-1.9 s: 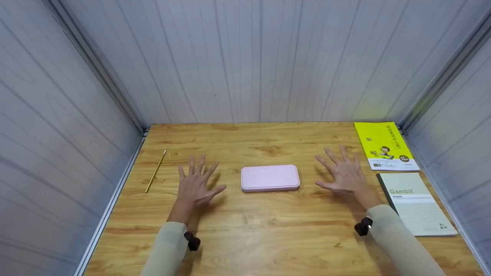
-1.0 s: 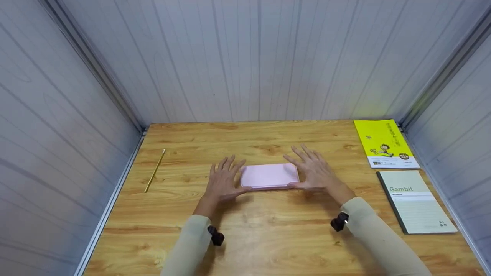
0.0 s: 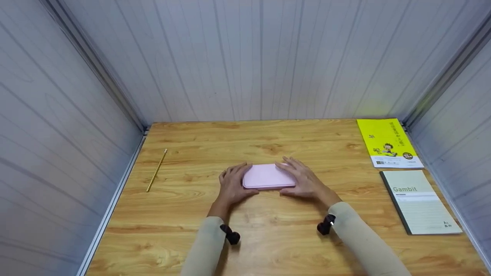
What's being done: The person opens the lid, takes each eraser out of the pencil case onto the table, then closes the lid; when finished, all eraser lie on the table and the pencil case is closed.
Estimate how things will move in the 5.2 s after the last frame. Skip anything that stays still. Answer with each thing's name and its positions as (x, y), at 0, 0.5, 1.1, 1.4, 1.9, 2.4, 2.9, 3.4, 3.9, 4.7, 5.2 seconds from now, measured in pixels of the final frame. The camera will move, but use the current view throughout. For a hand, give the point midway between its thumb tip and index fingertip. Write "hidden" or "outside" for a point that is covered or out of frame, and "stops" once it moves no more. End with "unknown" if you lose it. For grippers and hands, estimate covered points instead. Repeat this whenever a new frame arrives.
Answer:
right hand: (275, 177) (271, 179) (271, 180) (270, 180) (270, 182) (271, 183) (271, 182) (271, 183) (271, 180) (274, 175) (276, 163)

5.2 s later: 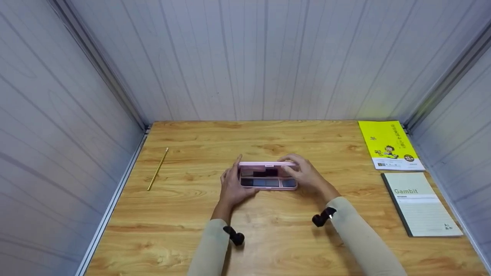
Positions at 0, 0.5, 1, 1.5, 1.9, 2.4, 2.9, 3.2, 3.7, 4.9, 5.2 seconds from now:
pink pencil case: (269, 176) (268, 173) (269, 171) (269, 169) (269, 167) stops
right hand: (278, 163) (284, 156) (285, 152) (285, 149) (284, 148) (286, 149) (294, 152) (295, 157) (291, 165) (282, 170) (281, 170)

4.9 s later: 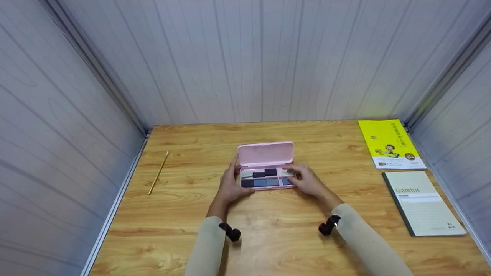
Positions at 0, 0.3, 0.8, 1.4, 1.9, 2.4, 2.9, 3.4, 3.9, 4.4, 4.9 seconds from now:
pale green eraser: (287, 172) (286, 173) (288, 173) (290, 171) (292, 169) (295, 164) (309, 160) (324, 158) (335, 159) (334, 164) (333, 164)
right hand: (282, 172) (281, 172) (281, 176) (285, 169) (288, 168) (291, 164) (306, 159) (320, 157) (332, 159) stops

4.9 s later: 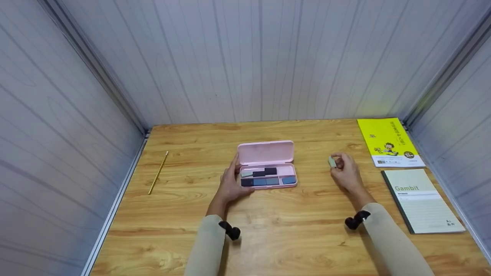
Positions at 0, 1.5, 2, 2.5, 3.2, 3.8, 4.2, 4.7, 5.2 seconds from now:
right hand: (330, 160) (303, 165) (284, 163) (273, 165) (271, 167) (270, 170) stops

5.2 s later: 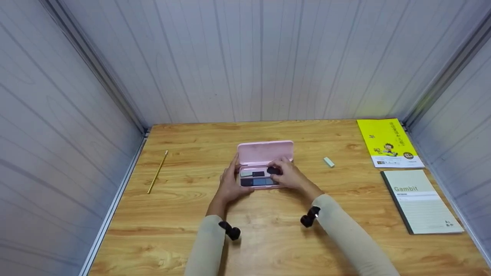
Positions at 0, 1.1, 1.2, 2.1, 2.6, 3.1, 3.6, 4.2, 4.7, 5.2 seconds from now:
black eraser: (274, 170) (276, 167) (278, 166) (279, 161) (288, 163) (307, 162) (331, 159) (341, 162) stops
right hand: (267, 170) (272, 167) (274, 166) (277, 162) (287, 161) (305, 160) (330, 157) (339, 160) stops

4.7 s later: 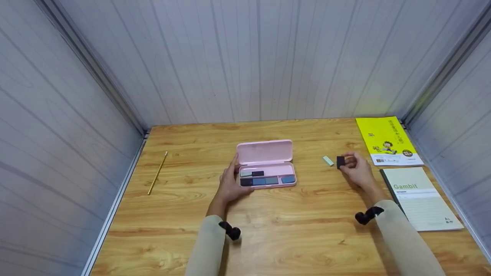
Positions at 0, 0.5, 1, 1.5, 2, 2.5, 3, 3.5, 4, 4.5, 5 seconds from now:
right hand: (340, 159) (338, 160) (338, 159) (327, 163) (311, 165) (294, 164) (280, 166) (267, 168) (259, 168) (255, 169) (254, 172)

